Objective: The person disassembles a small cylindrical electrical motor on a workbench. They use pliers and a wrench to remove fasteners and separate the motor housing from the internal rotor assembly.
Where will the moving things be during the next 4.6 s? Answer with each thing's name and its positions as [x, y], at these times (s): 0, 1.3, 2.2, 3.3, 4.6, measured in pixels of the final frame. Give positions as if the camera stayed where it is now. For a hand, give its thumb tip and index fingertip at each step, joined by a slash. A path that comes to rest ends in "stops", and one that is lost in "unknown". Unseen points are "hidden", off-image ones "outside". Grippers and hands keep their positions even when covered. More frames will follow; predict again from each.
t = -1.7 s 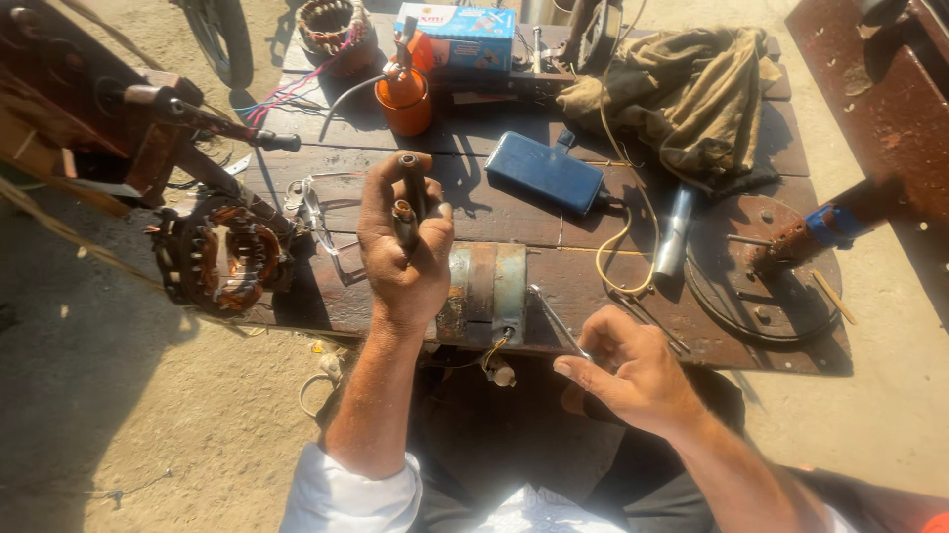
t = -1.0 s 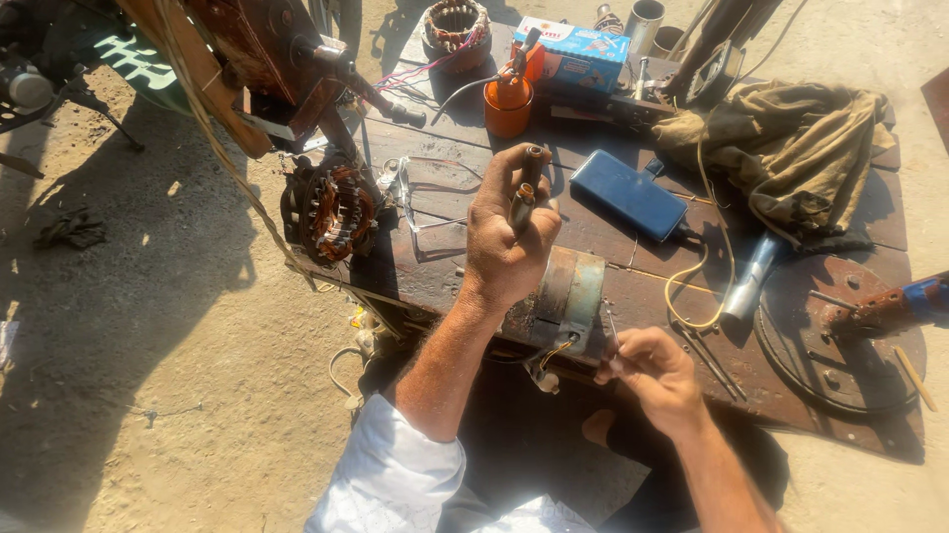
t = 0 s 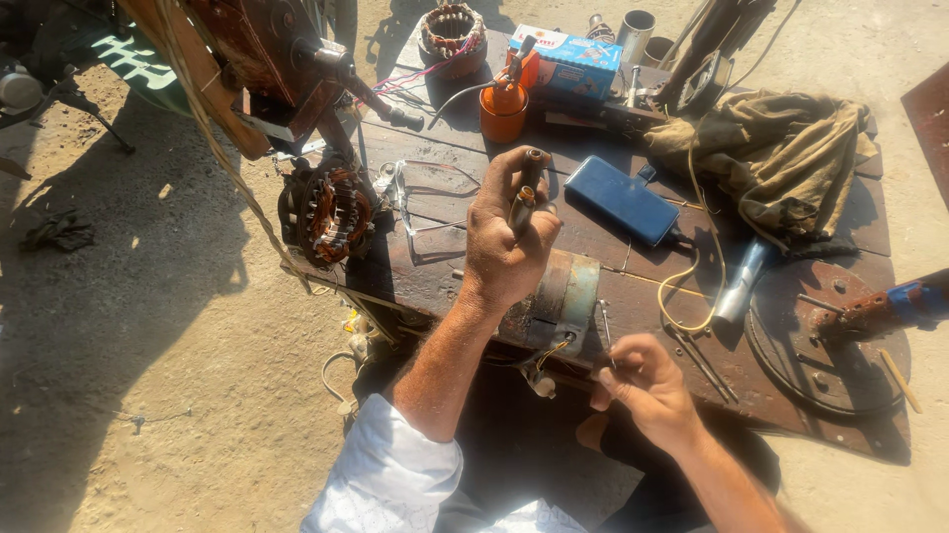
dark-handled pliers: [525, 195] [510, 192] [506, 176] stops
small silver wrench: [608, 335] [603, 330] [642, 277] [630, 277] [604, 319]
left hand: [543, 217]/[541, 159] [529, 217]/[530, 156] [525, 208]/[526, 147] stops
right hand: [602, 375]/[600, 355] [602, 352]/[607, 334] [675, 255]/[650, 272] [612, 284]/[608, 292] [600, 365]/[590, 349]

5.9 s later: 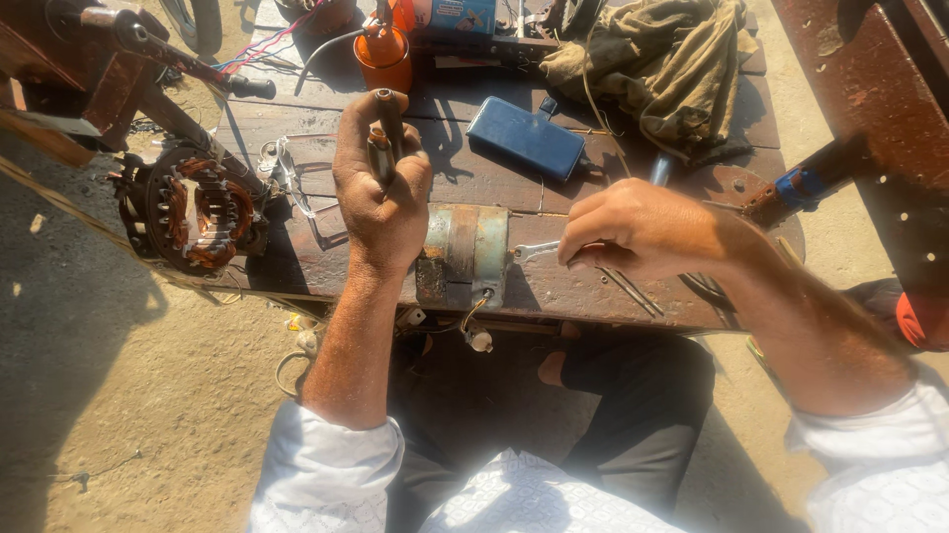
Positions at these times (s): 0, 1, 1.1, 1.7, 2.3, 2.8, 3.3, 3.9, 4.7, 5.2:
small silver wrench: [546, 247] [532, 229] [541, 224] [555, 285] [554, 272] [538, 293] hidden hidden [530, 271] [530, 271]
right hand: [575, 270]/[565, 263] [543, 217]/[541, 208] [549, 215]/[558, 207] [559, 271]/[562, 264] [551, 263]/[561, 259] [516, 248]/[509, 261] [516, 245]/[517, 278] [525, 241]/[528, 236] [512, 256]/[531, 253] [520, 239]/[522, 273]

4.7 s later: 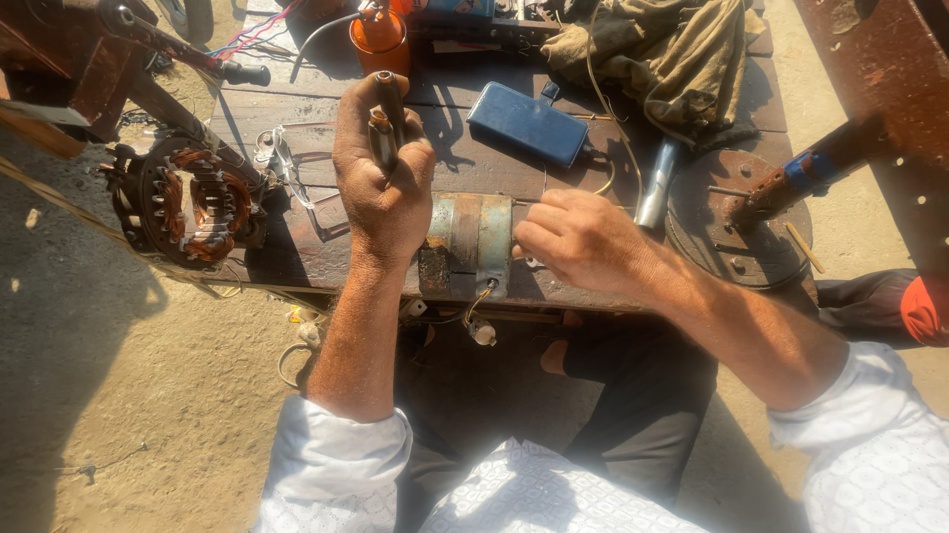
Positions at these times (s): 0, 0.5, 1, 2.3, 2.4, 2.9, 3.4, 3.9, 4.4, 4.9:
small silver wrench: [532, 262] [533, 262] [533, 263] [566, 272] [570, 272] [557, 233] [545, 222] [530, 250] [537, 270] [537, 226]
right hand: [514, 247]/[534, 244] [522, 230]/[524, 265] [510, 252]/[533, 244] [578, 291]/[576, 273] [570, 279]/[570, 265] [568, 232]/[568, 226] [545, 208]/[554, 211] [508, 288]/[547, 286] [536, 288]/[536, 273] [592, 202]/[570, 194]

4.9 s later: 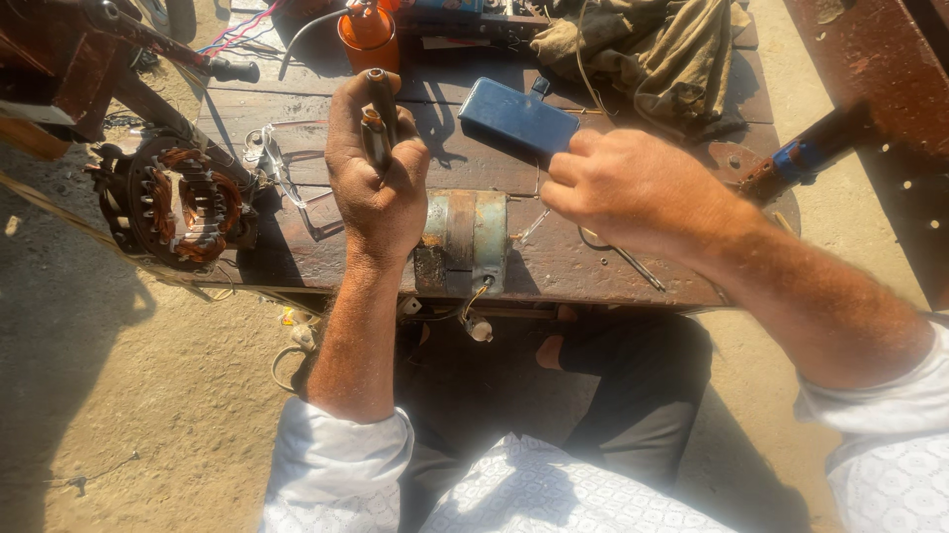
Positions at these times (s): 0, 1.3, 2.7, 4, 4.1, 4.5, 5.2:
dark-handled pliers: [377, 123] [382, 122] [379, 120] [379, 114] [381, 116] [320, 163] [412, 253]
small silver wrench: [535, 224] [539, 219] [553, 236] [561, 229] stops
left hand: [412, 155]/[389, 83] [416, 152]/[396, 81] [410, 149]/[393, 84] [412, 150]/[395, 75] [416, 145]/[399, 75] [316, 142]/[269, 64] [511, 307]/[533, 299]
right hand: [590, 199]/[568, 192] [575, 208]/[566, 212] [547, 270]/[549, 256] [577, 252]/[586, 235] [546, 258]/[555, 241] [495, 258]/[508, 234] [556, 269]/[527, 259]

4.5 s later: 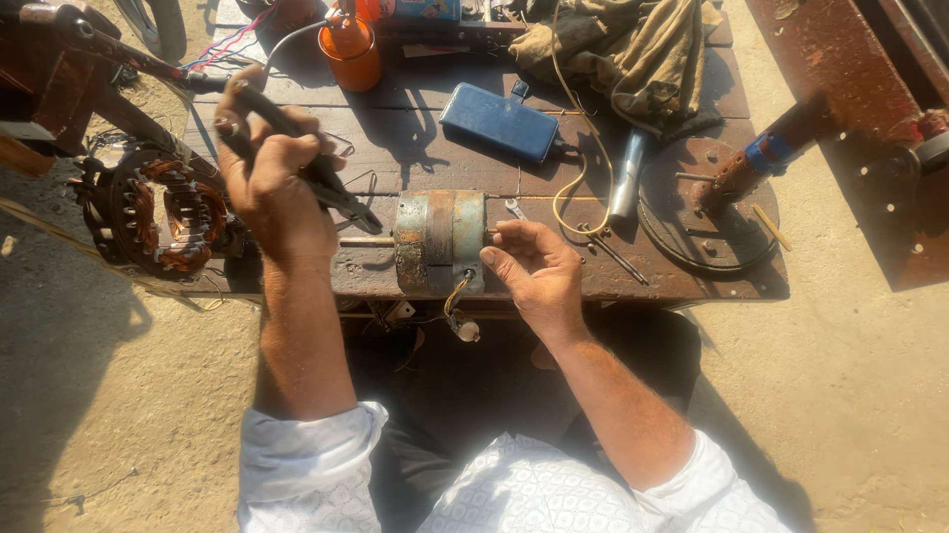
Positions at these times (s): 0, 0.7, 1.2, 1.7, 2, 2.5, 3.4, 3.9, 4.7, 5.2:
dark-handled pliers: [308, 170] [399, 255] [589, 283] [529, 280] [523, 276] [514, 279] [533, 262] [507, 277] [513, 272] [551, 249]
small cylindrical motor: [440, 240] [440, 240] [440, 240] [460, 233] stops
left hand: [304, 150]/[255, 77] [500, 304]/[520, 295] [536, 415]/[563, 276] [496, 281]/[458, 186] [494, 279]/[458, 185] [496, 281]/[458, 188] [496, 269]/[456, 184] [400, 202]/[407, 209] [354, 218]/[369, 230] [307, 242]/[317, 244]
right hand: [484, 257]/[497, 234] [541, 264]/[515, 256] [573, 316]/[559, 285] [498, 330]/[509, 287] [504, 331]/[511, 289] [498, 335]/[498, 296] [508, 306]/[521, 269] [491, 329]/[494, 288] [509, 318]/[516, 276] [557, 282]/[571, 237]

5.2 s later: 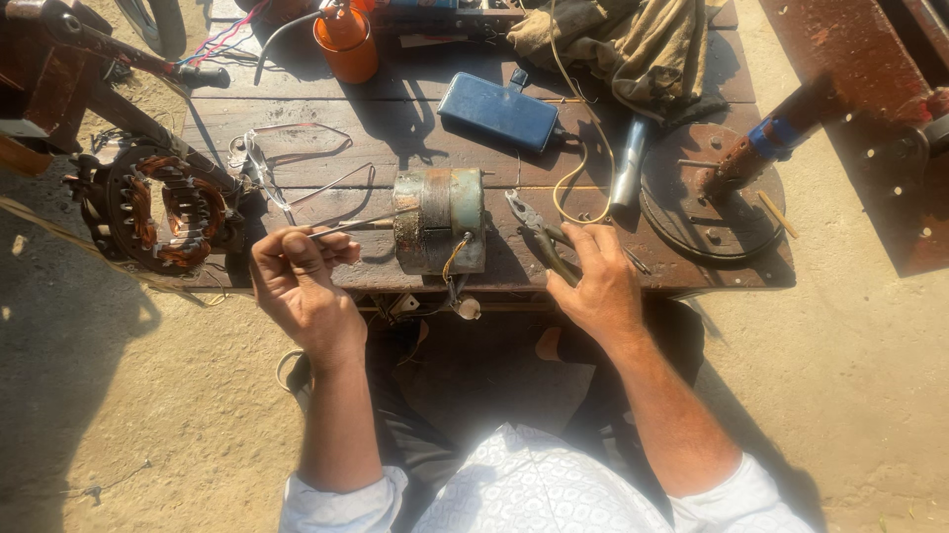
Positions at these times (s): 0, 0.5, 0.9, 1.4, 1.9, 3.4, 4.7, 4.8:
dark-handled pliers: [544, 241] [546, 232] [546, 232] [536, 229] [513, 237] [510, 250] stops
small silver wrench: [536, 217] [536, 217] [536, 217] [536, 217] [536, 217] [525, 200] [494, 175] [492, 171]
long thin bolt: [360, 222] [544, 279] [628, 230] [658, 254] [658, 254] [658, 254] hidden hidden
left hand: [294, 239]/[305, 240] [531, 308]/[524, 294] [514, 278]/[487, 233] [499, 213]/[446, 172] [497, 247]/[445, 197] [478, 266]/[426, 213] [487, 251]/[431, 191] [489, 252]/[431, 191]
right hand: [551, 274]/[565, 228] [535, 305]/[553, 262] [624, 243]/[630, 229] [545, 255]/[559, 231] [515, 292]/[533, 257] [537, 220]/[531, 200] [498, 122]/[500, 151] [494, 122]/[498, 147]

